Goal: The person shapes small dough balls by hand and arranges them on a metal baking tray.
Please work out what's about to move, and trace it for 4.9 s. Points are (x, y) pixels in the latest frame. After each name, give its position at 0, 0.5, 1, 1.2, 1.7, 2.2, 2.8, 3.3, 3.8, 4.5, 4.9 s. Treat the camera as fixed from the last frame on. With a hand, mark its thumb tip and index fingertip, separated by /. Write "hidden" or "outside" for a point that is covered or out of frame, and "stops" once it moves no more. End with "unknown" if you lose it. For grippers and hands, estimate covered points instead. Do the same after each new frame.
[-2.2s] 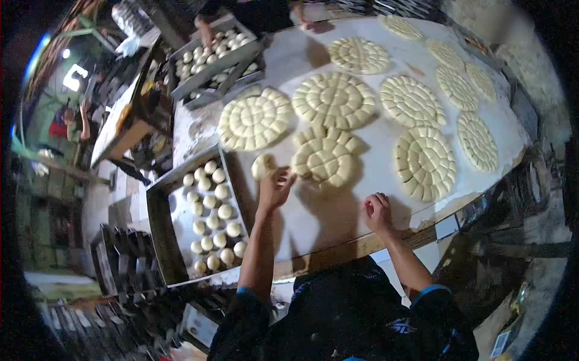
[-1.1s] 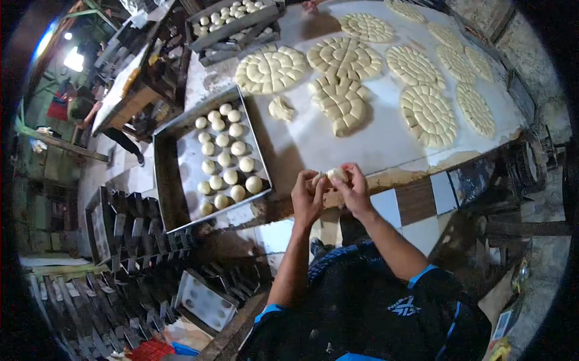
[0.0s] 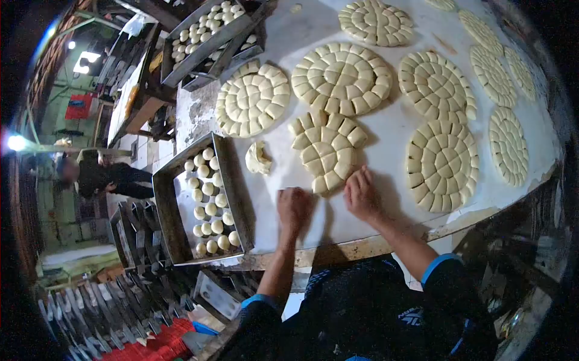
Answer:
small pale dough ball: (293, 199) (291, 199) (180, 216) (191, 215) stops
small pale dough ball: (358, 187) (365, 180) (245, 199) (182, 203) (187, 200) stops
small pale dough ball: hidden hidden hidden hidden hidden (322, 192) (268, 277) (267, 230) (281, 212) (295, 213) (226, 246)
small pale dough ball: hidden hidden hidden hidden hidden hidden (293, 261) (380, 230) (385, 193) (351, 208) (252, 238)
left hand: (302, 201)/(298, 197) (294, 203)/(295, 197) (184, 218)/(177, 212) (191, 219)/(180, 210) (294, 218)/(293, 208) (331, 186)/(327, 184) (280, 265)/(280, 257) (291, 224)/(281, 217) (296, 207)/(290, 202) (315, 212)/(313, 205) (255, 240)/(255, 229)
right hand: (351, 191)/(353, 184) (351, 181)/(352, 178) (226, 210)/(222, 200) (172, 219)/(168, 211) (352, 186)/(354, 185) (390, 207)/(392, 206) (291, 258)/(299, 249) (374, 221)/(380, 217) (376, 192)/(377, 184) (348, 202)/(351, 201) (256, 229)/(263, 224)

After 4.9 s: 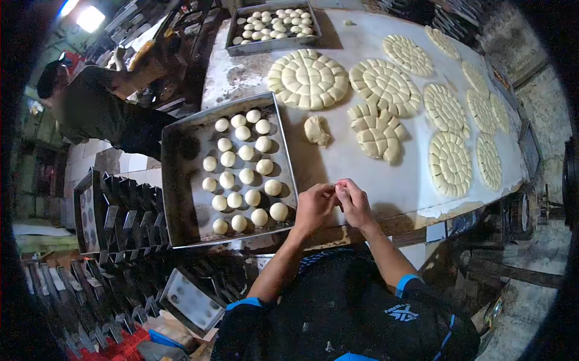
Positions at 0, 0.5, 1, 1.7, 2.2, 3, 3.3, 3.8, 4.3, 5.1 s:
small pale dough ball: (325, 195) (370, 188) (332, 209) (346, 169) (214, 153) (210, 146) stops
small pale dough ball: (345, 192) (402, 179) (418, 191) (408, 164) (379, 161) (208, 131) stops
small pale dough ball: hidden hidden hidden hidden hidden hidden (350, 111) (320, 131) (345, 195) (325, 219)
small pale dough ball: hidden hidden hidden hidden hidden hidden hidden hidden (358, 195) (404, 203)
left hand: (337, 199)/(338, 187) (376, 181)/(374, 178) (342, 204)/(341, 194) (362, 171)/(361, 162) (220, 148)/(212, 140) (351, 156)/(350, 128) (368, 111)/(361, 103) (336, 117)/(336, 121) (357, 201)/(354, 194) (343, 209)/(344, 204)
right hand: (341, 186)/(339, 186) (401, 172)/(406, 174) (422, 183)/(424, 180) (405, 159)/(407, 158) (371, 157)/(368, 155) (379, 148)/(382, 146) (419, 180)/(421, 180) (418, 175)/(420, 174) (360, 204)/(363, 198) (410, 199)/(410, 196)

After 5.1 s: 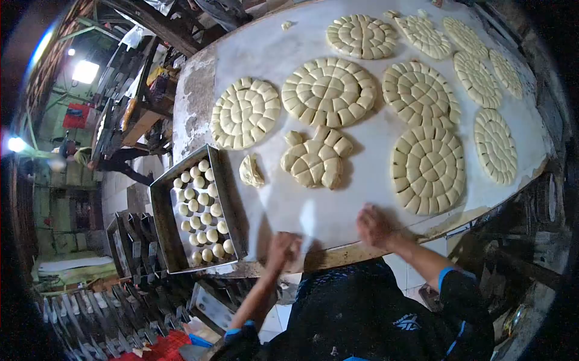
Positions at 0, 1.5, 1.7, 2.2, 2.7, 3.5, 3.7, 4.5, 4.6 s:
small pale dough ball: (287, 244) (185, 255) (181, 259) stops
small pale dough ball: (371, 222) (184, 252) stops
small pale dough ball: hidden hidden hidden (311, 192) (324, 204) (258, 264) (252, 224) (286, 240) (259, 227)
small pale dough ball: hidden hidden hidden hidden (336, 182) (362, 227) (359, 222) (357, 219) (362, 194)
left hand: (290, 239)/(294, 233) (179, 259)/(180, 255) (172, 266)/(162, 259) (326, 188)/(320, 188) (319, 191)/(324, 194) (275, 252)/(275, 249) (280, 216)/(270, 211) (302, 238)/(303, 231) (280, 220)/(279, 216)
right hand: (362, 226)/(362, 222) (173, 268)/(172, 262) (188, 265)/(187, 262) (363, 198)/(364, 195) (341, 178)/(343, 181) (365, 221)/(367, 220) (352, 213)/(357, 210) (349, 221)/(348, 216) (356, 191)/(358, 186)

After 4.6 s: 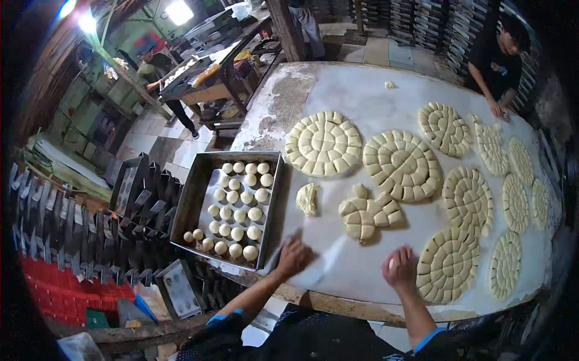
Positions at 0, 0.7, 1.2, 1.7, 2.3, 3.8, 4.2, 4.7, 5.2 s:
small pale dough ball: (297, 252) (272, 252) (317, 263) (307, 276) (287, 251) (193, 222) stops
small pale dough ball: (396, 264) (301, 251) (352, 260) (382, 290) (397, 263) (202, 220) stops
small pale dough ball: hidden hidden hidden hidden hidden hidden (358, 226) (308, 282) (272, 299)
small pale dough ball: hidden hidden hidden hidden hidden hidden (369, 232) (323, 280) (302, 306)
left hand: (313, 254)/(314, 250) (273, 252)/(278, 247) (318, 269)/(322, 266) (317, 280)/(324, 272) (297, 250)/(298, 246) (339, 238)/(336, 231) (348, 205)/(352, 209) (313, 272)/(308, 271) (293, 286)/(286, 276)
right hand: (390, 259)/(394, 256) (279, 247)/(283, 241) (335, 251)/(344, 253) (379, 287)/(383, 283) (393, 257)/(396, 254) (385, 269)/(386, 270) (391, 267)/(393, 267) (366, 270)/(367, 270) (316, 287)/(326, 279)

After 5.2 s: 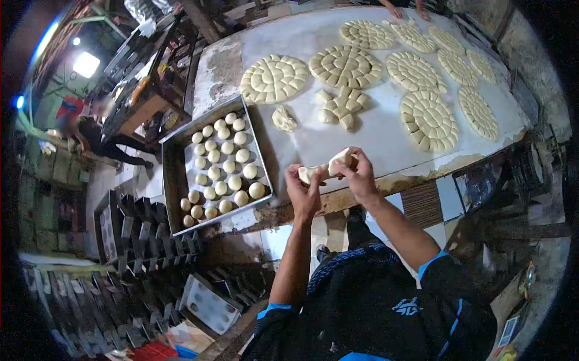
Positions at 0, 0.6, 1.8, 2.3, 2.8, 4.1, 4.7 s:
small pale dough ball: (308, 174) (326, 144) (313, 185) (183, 190) stops
small pale dough ball: (340, 162) (372, 142) (394, 145) (182, 176) (188, 182) stops
small pale dough ball: hidden hidden hidden hidden hidden (341, 177) (392, 154)
left hand: (317, 170)/(305, 168) (342, 141)/(333, 138) (319, 189)/(321, 175) (189, 192)/(179, 181) (289, 120)/(284, 110) (306, 184)/(294, 178) (317, 182)/(314, 175)
right hand: (338, 162)/(341, 153) (366, 136)/(370, 132) (382, 140)/(383, 138) (171, 181)/(168, 171) (339, 137)/(340, 136) (330, 176)/(340, 168) (385, 153)/(386, 142)

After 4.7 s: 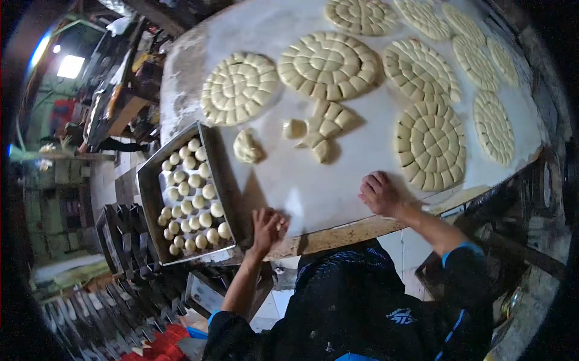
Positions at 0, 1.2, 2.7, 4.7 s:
small pale dough ball: (270, 224) (289, 177) (159, 201) (159, 201)
small pale dough ball: (375, 190) (352, 152) (165, 193) (165, 193)
small pale dough ball: (310, 142) (310, 142) (309, 142) (271, 203)
small pale dough ball: (322, 153) (322, 153) (323, 149) (374, 178)
left hand: (285, 223)/(281, 217) (295, 178)/(293, 172) (324, 147)/(309, 140) (286, 207)/(284, 201)
right hand: (364, 196)/(366, 183) (340, 149)/(343, 148) (365, 188)/(368, 188) (361, 186)/(361, 179)

